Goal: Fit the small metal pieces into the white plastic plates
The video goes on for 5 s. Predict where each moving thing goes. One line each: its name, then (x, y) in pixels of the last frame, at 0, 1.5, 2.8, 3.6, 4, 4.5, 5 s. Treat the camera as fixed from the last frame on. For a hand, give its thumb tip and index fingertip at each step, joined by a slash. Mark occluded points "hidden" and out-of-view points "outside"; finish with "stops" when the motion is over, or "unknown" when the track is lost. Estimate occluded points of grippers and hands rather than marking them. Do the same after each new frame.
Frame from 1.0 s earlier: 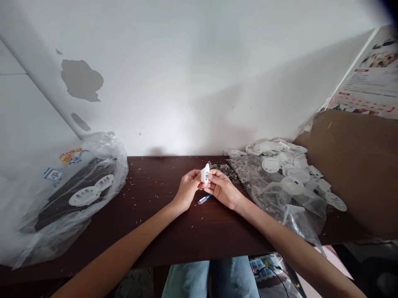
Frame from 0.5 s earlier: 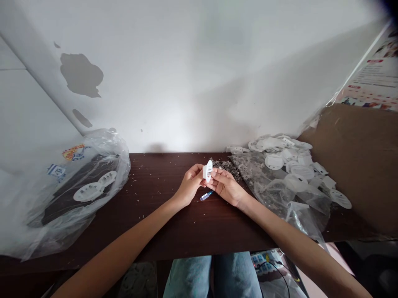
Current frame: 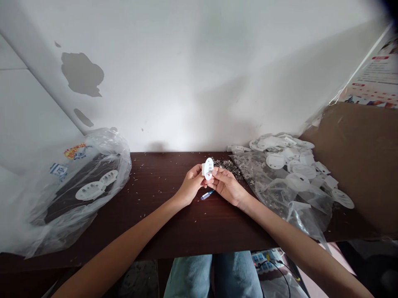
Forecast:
round white plastic plate: (208, 169) (209, 164) (205, 166) (192, 161) (200, 164) (201, 165) (201, 167)
small blue-handled screwdriver: (207, 195) (207, 195) (207, 195) (206, 181) (210, 170) (210, 171) hidden
left hand: (211, 172)/(208, 173) (202, 163)/(211, 166) (197, 159)/(211, 167) (200, 161)/(195, 157) (206, 168)/(202, 162) (206, 169)/(203, 163) (207, 171)/(203, 168)
right hand: (212, 171)/(209, 173) (216, 167)/(215, 168) (215, 169)/(215, 169) (209, 182)/(206, 180) (213, 174)/(210, 170) (212, 174)/(211, 172) (211, 176)/(211, 174)

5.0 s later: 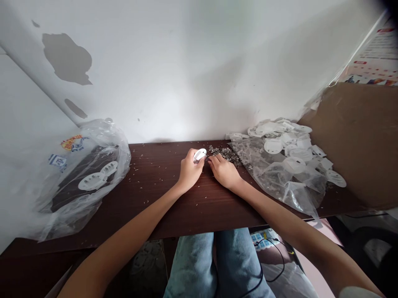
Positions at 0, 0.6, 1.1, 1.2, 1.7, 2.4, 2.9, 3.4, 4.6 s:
round white plastic plate: (200, 155) (203, 156) (194, 153) (193, 153) (195, 154) (199, 154) (206, 159) (214, 166) (212, 166)
small blue-handled screwdriver: hidden hidden hidden hidden (228, 161) (243, 157) (232, 148) (218, 156) (216, 155)
left hand: (205, 159)/(202, 156) (205, 161)/(205, 156) (199, 152)/(194, 150) (200, 153)/(194, 150) (201, 155)/(195, 149) (205, 159)/(199, 149) (201, 149)/(207, 158) (208, 160)/(214, 166) (206, 160)/(216, 165)
right hand: (210, 163)/(209, 162) (211, 164)/(211, 165) (232, 140)/(232, 145) (229, 143)/(231, 147) (223, 163)/(224, 165) (240, 167)/(240, 166) (228, 153)/(228, 153) (213, 159)/(212, 158) (211, 157)/(212, 160)

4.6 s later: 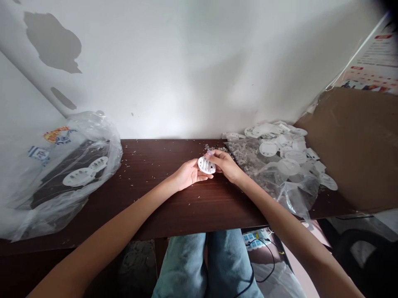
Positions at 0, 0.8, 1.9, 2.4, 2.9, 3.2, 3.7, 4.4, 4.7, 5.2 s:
round white plastic plate: (206, 166) (195, 159) (192, 157) stops
small blue-handled screwdriver: (210, 154) (225, 149) (217, 155) (215, 157) (211, 162) (210, 167) (210, 172) (217, 164) (221, 159) (222, 159)
small metal piece: hidden (212, 149) (205, 157) (205, 158) hidden hidden hidden (206, 160) (207, 164) (206, 165)
left hand: (201, 158)/(210, 164) (196, 153)/(197, 158) (203, 162)/(205, 160) (203, 163)/(204, 161) (203, 160)/(203, 159) (204, 161)/(202, 165) stops
right hand: (206, 156)/(207, 159) (214, 150)/(213, 149) (207, 156)/(211, 160) (209, 157)/(210, 160) (206, 164)/(204, 160) (209, 165)/(205, 164) (210, 167)/(207, 164) (209, 163)/(210, 167) stops

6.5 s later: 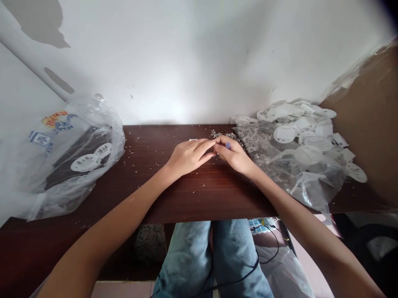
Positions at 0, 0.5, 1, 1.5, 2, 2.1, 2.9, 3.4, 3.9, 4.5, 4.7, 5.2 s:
small blue-handled screwdriver: (228, 146) (227, 146) (218, 159) (223, 149) (227, 148) (227, 149) (223, 152) (230, 150) (225, 160) (230, 147) (229, 149) (220, 163)
small metal piece: hidden (212, 145) (212, 148) (212, 151) (212, 154) (212, 153) (209, 147) (211, 149) (210, 150) stops
left hand: (211, 154)/(214, 142) (206, 148)/(210, 146) (208, 142)/(201, 154) (205, 145)/(207, 141) (207, 154)/(210, 153) (205, 152)/(209, 154) (206, 146)/(206, 153) (206, 151)/(210, 150) (205, 152)/(212, 149) (204, 150)/(208, 148) (204, 151)/(207, 149) (204, 151)/(206, 153)
right hand: (213, 145)/(216, 151) (213, 145)/(214, 150) (216, 151)/(210, 149) (213, 149)/(213, 151) (213, 156)/(217, 158) (213, 155)/(217, 158) (212, 150)/(213, 152) (213, 148)/(214, 153) (213, 151)/(216, 156) (212, 150)/(214, 154) (210, 151)/(213, 155) (209, 158)/(208, 151)

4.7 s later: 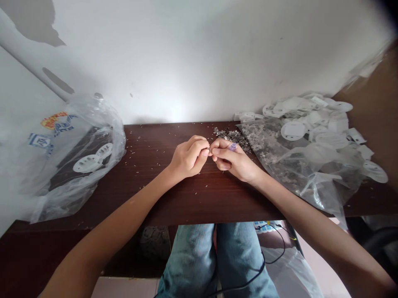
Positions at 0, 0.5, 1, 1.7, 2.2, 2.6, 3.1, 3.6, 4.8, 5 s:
small blue-handled screwdriver: (233, 148) (223, 163) (223, 162) (225, 161) (227, 156) (226, 159) (225, 158) (229, 152) (226, 158) (227, 157)
right hand: (212, 151)/(215, 155) (211, 159)/(210, 151) (215, 153)/(214, 152) (216, 155)/(215, 154) (215, 152)/(217, 155) (215, 153)/(215, 152) (215, 153)/(216, 152) (213, 148)/(215, 153) (213, 153)/(214, 152) (214, 151)/(214, 151)

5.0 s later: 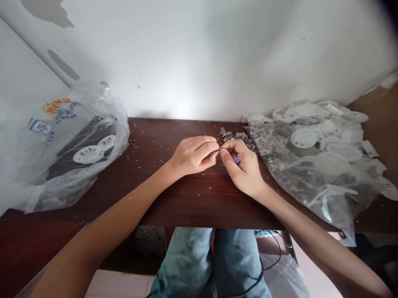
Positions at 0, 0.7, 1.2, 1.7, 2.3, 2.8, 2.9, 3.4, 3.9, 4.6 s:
small blue-handled screwdriver: (236, 160) (239, 159) (237, 155) (239, 151) (238, 147) (235, 142) (235, 142) (231, 142) (231, 142) (234, 141)
left hand: (214, 151)/(218, 151) (217, 151)/(221, 151) (213, 150)/(219, 150) (216, 152)/(222, 149) (217, 150)/(223, 146) (220, 153)/(224, 146) (221, 154)/(224, 147) (218, 149)/(223, 145) (220, 149)/(226, 142) (220, 147)/(225, 143)
right hand: (223, 152)/(223, 153) (225, 153)/(226, 157) (223, 153)/(225, 158) (222, 150)/(225, 156) (222, 149)/(224, 152) (226, 149)/(229, 155) (226, 150)/(229, 155) (224, 148)/(227, 154) (223, 146)/(225, 152) (223, 144)/(226, 150)

